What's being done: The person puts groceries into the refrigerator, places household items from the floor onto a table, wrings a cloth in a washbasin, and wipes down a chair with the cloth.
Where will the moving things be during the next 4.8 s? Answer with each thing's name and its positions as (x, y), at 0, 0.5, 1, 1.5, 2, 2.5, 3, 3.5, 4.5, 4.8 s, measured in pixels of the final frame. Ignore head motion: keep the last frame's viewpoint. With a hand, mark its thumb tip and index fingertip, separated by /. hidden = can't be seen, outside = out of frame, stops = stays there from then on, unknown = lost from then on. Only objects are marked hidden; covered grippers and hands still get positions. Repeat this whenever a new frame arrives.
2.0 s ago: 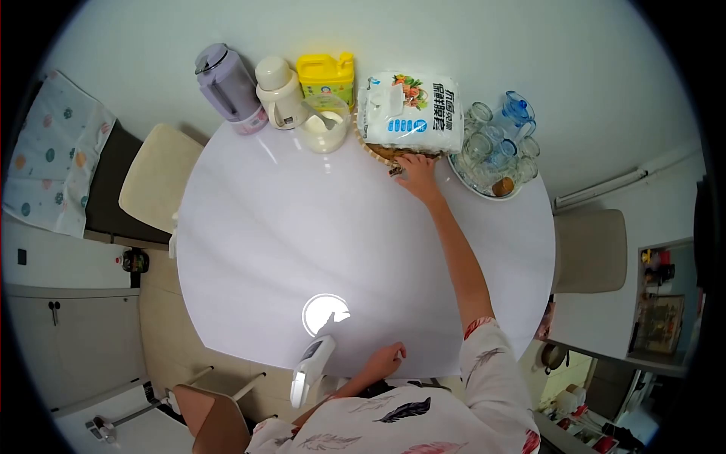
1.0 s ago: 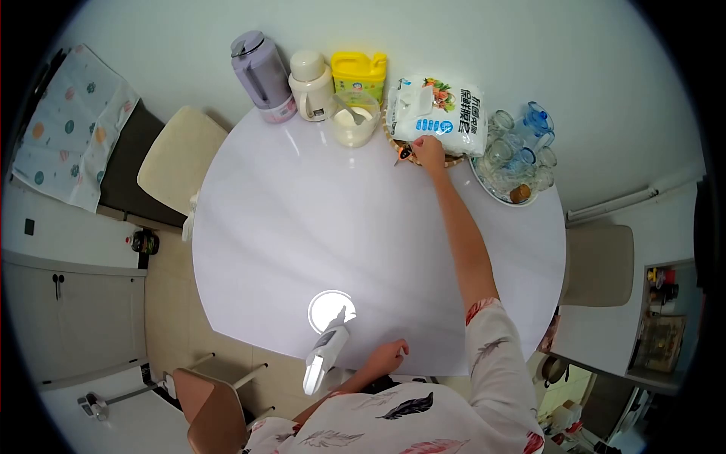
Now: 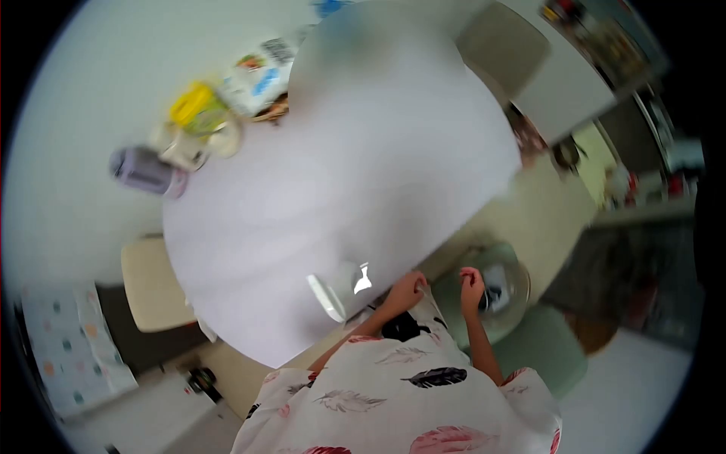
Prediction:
dark gray cloth with white trim: (490, 297) (490, 297) (482, 297) (493, 299) (499, 304) (497, 303) (498, 310) (500, 311) (490, 325) (454, 325)
left hand: (418, 292)/(422, 284) (450, 321)/(453, 317) (474, 304)/(474, 302) (490, 283)/(487, 292) (495, 295)/(493, 297) (500, 296)/(492, 300) (503, 304)/(494, 305) (512, 307)/(510, 306) (505, 305)/(495, 315) (447, 312)/(450, 317)
right hand: (465, 275)/(460, 270) (474, 321)/(479, 314) (479, 306)/(485, 296) (493, 305)/(501, 299) (500, 297)/(500, 303) (498, 300)/(491, 300) (499, 304)/(491, 299) (494, 307)/(490, 302) (496, 311)/(488, 312) (466, 314)/(459, 318)

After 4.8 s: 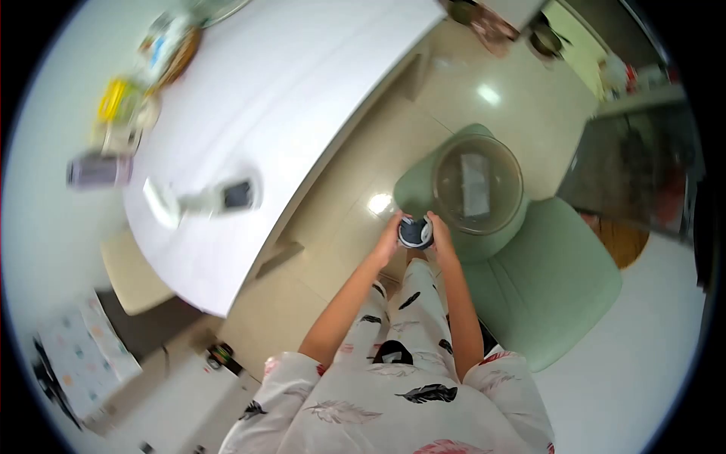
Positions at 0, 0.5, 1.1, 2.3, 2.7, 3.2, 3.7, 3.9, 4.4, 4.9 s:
dark gray cloth with white trim: (414, 232) (288, 336) (272, 376) (373, 442) (384, 447) (411, 452) (407, 414) (369, 413) (390, 407) (377, 387)
left hand: (400, 214)/(410, 221) (280, 344)/(294, 332) (284, 388)/(282, 390) outside outside outside outside outside stops
right hand: (431, 214)/(424, 222) (278, 340)/(287, 329) (261, 365)/(260, 361) (367, 442)/(372, 441) (381, 451)/(391, 448) outside (403, 415)/(406, 413) (365, 420)/(367, 417) (395, 402)/(397, 409) (374, 385)/(380, 385)

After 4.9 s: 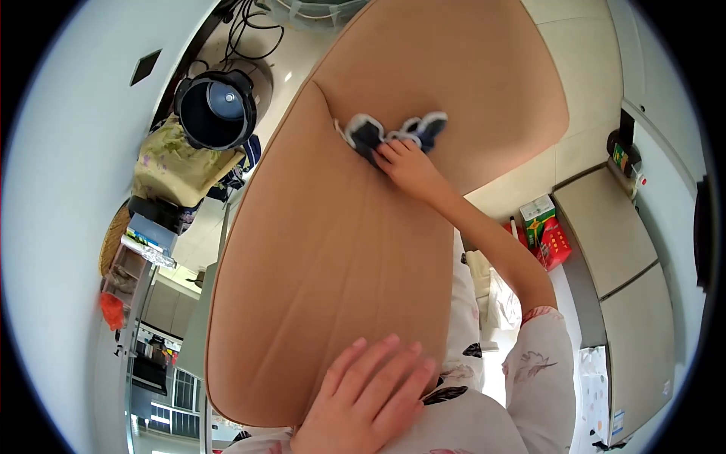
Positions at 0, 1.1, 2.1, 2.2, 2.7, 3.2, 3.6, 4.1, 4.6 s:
dark gray cloth with white trim: (391, 136) (377, 26) (457, 191) (494, 203) (345, 128) (457, 198) (478, 176) (355, 133) (469, 214)
left hand: (414, 404)/(437, 366) (416, 401)/(432, 363) (424, 409)/(444, 371) (425, 410)/(445, 374) (421, 406)/(441, 370) (421, 406)/(438, 370) (430, 410)/(450, 374) (429, 410)/(450, 376) (419, 417)/(443, 383)
right hand: (391, 168)/(381, 154) (353, 40)/(346, 25) (464, 215)/(467, 207) (487, 213)/(492, 208) (356, 162)/(349, 136) (467, 213)/(467, 210) (482, 181)/(486, 170) (364, 150)/(351, 132) (480, 217)/(482, 213)

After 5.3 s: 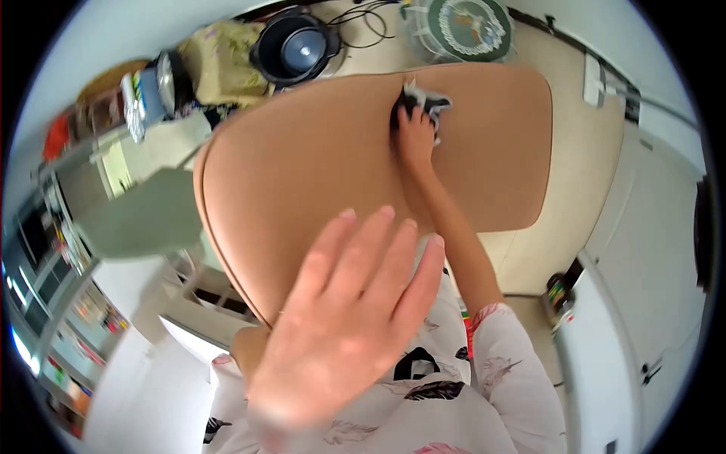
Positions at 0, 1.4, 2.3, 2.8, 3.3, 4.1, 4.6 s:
dark gray cloth with white trim: (417, 111) (433, 188) (408, 132) (419, 155) (438, 269) (426, 149) (429, 171)
left hand: (388, 301)/(426, 251) (468, 289)/(465, 283) (485, 223)/(477, 218) (486, 224)/(484, 219) (480, 220)/(475, 216) (481, 230)/(474, 217) unknown
right hand: (403, 126)/(404, 112) (434, 205)/(424, 188) (404, 137)/(398, 121) (419, 163)/(412, 152) (444, 264)/(438, 265) (407, 147)/(407, 136) (407, 200)/(404, 197)

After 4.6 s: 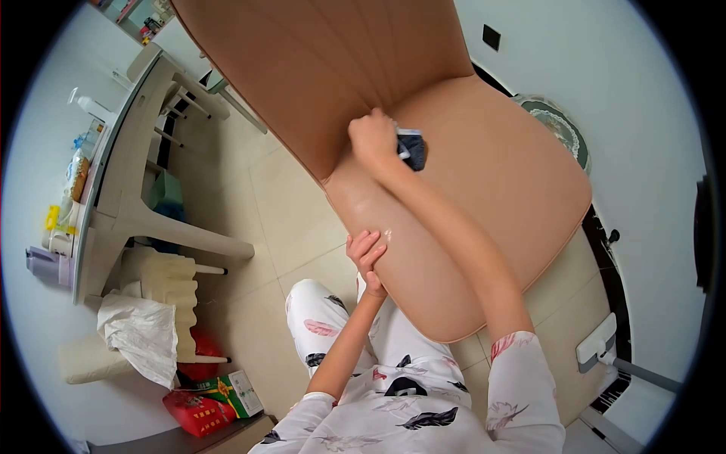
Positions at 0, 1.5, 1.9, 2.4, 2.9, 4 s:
dark gray cloth with white trim: (406, 148) (451, 135) (371, 176) (432, 90) (502, 102) (521, 292)
right hand: (359, 137)/(361, 137) (416, 113)/(417, 111) (338, 192)/(338, 182) (429, 69)/(427, 62) (496, 103)/(503, 95) (531, 292)/(518, 262)

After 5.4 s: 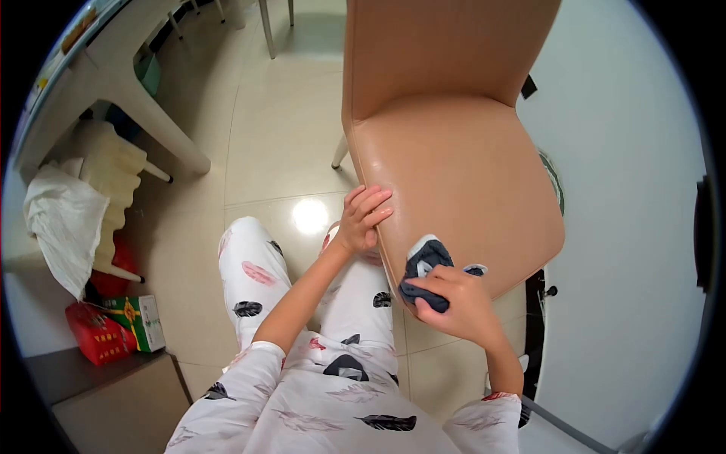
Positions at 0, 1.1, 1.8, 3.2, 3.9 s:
dark gray cloth with white trim: (431, 274) (363, 132) (420, 295) (437, 263) (509, 118)
left hand: (375, 224)/(389, 207) (333, 120)/(309, 98) (375, 65)/(342, 57) stops
right hand: (424, 301)/(418, 282) (349, 145)/(356, 126) (401, 321)/(408, 306) (435, 275)/(444, 259) (508, 107)/(510, 104)

